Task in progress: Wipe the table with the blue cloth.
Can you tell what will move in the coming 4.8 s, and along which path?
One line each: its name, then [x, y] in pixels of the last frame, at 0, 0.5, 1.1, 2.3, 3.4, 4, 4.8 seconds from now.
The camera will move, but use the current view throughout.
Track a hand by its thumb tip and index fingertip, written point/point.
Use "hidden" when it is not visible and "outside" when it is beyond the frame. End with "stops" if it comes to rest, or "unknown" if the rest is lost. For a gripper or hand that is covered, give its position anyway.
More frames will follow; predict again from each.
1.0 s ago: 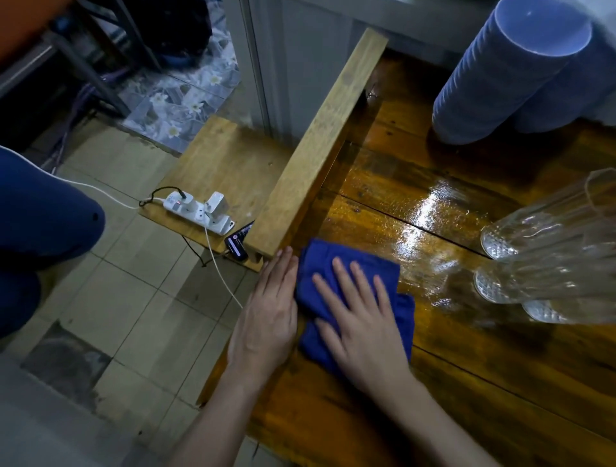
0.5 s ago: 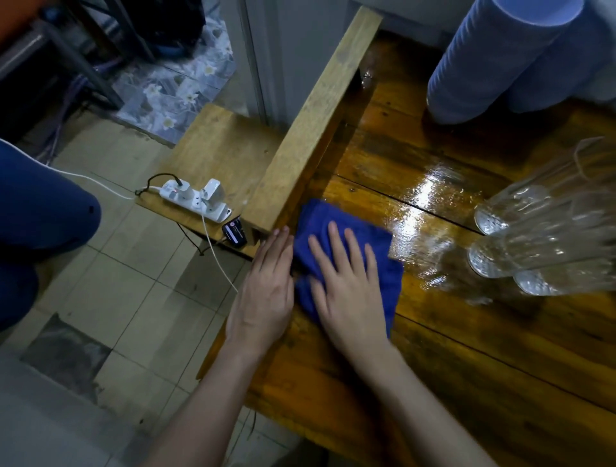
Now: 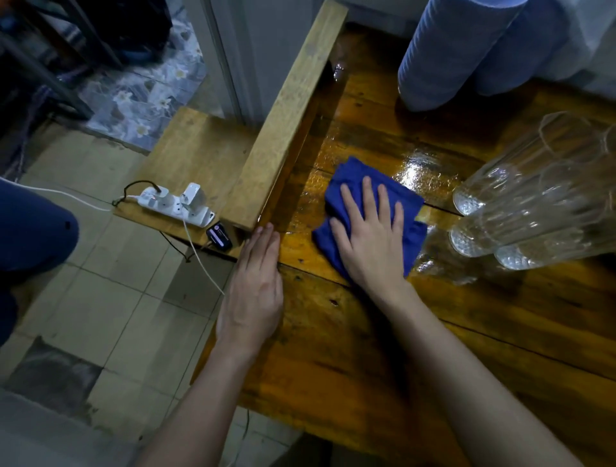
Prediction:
blue cloth: [371, 218] [431, 317] [346, 320] outside [600, 388] outside outside
left hand: [272, 265]/[275, 232] [273, 264]/[275, 231] [270, 264]/[274, 233] [396, 325]/[387, 284] [433, 333]/[428, 294] [433, 332]/[429, 294] [459, 339]/[474, 311]
right hand: [334, 218]/[348, 189] [396, 337]/[397, 292] [311, 341]/[317, 293] [596, 407]/[599, 363] [541, 371]/[554, 335] outside [601, 437]/[606, 391]

